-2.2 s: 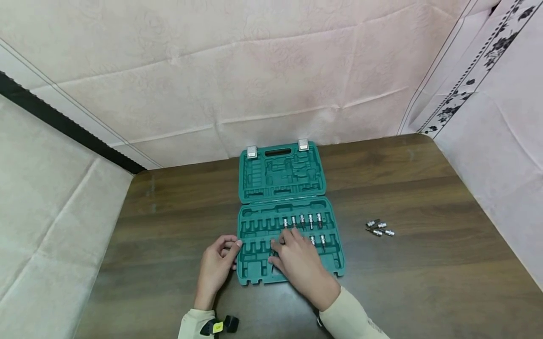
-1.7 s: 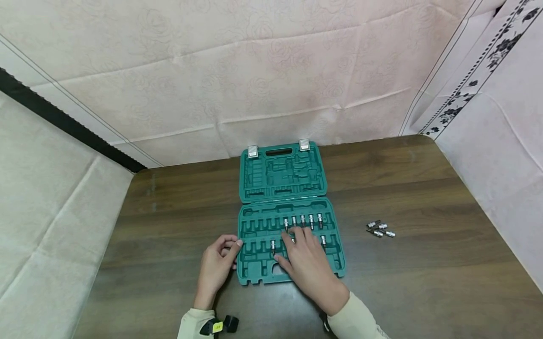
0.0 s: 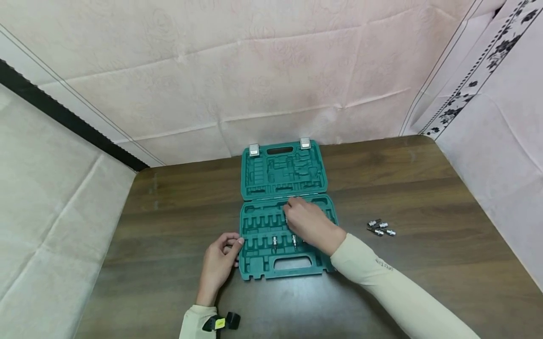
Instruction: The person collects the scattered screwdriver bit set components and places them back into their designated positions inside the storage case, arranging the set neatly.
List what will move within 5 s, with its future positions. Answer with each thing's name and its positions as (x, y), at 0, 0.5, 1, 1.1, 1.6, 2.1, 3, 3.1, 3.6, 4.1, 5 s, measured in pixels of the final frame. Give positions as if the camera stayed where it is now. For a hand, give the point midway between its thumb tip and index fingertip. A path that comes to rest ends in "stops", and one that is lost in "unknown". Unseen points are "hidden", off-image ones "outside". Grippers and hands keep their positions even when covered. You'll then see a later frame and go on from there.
chrome socket with dark bit: (382, 225) (382, 225) (382, 225) (382, 225) (382, 225) (382, 225) (381, 217) (385, 215) (385, 215) (375, 209) (328, 206)
right hand: (285, 216) (284, 215) (288, 217) (293, 218) (348, 213) (385, 218) (381, 217) (383, 214) (383, 220) (372, 211) (325, 207)

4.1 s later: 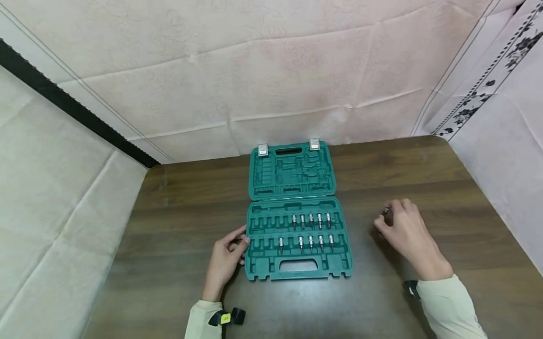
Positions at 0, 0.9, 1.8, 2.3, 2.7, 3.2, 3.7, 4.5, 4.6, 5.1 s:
chrome socket with dark bit: (385, 212) (337, 208) (297, 212) (285, 213) (280, 215) (276, 225) stops
right hand: (382, 214) (334, 209) (294, 213) (281, 215) (275, 216) (272, 226) (273, 222) (273, 223) stops

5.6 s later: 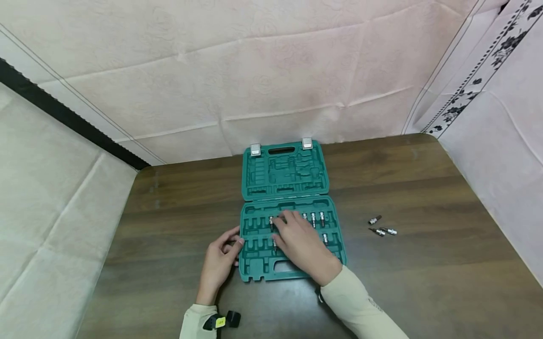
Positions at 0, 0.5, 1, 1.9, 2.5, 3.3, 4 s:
right hand: (270, 228) (311, 219) (362, 226) (389, 230) (392, 222) (383, 223) (385, 224)

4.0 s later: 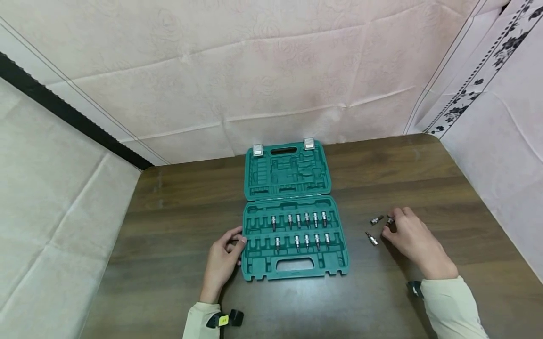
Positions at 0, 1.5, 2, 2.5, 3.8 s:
chrome socket with dark bit: (390, 221) (350, 219) (329, 219) (307, 225) (268, 243)
right hand: (386, 224) (349, 222) (326, 221) (304, 226) (264, 243)

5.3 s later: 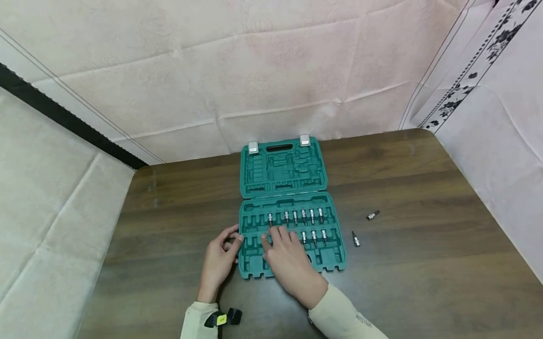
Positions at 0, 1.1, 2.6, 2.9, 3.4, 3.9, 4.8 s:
right hand: (260, 245) (262, 256) (351, 237) (352, 240) (353, 246) stops

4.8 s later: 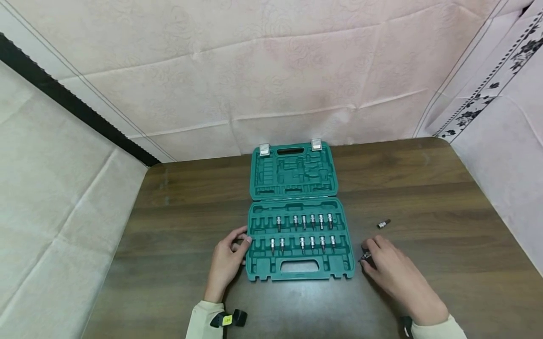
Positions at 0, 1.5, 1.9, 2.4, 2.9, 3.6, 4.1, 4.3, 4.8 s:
chrome socket with dark bit: (365, 256) (331, 238) (309, 229) (285, 225) (271, 223) stops
right hand: (362, 256) (328, 239) (306, 231) (283, 226) (267, 224) stops

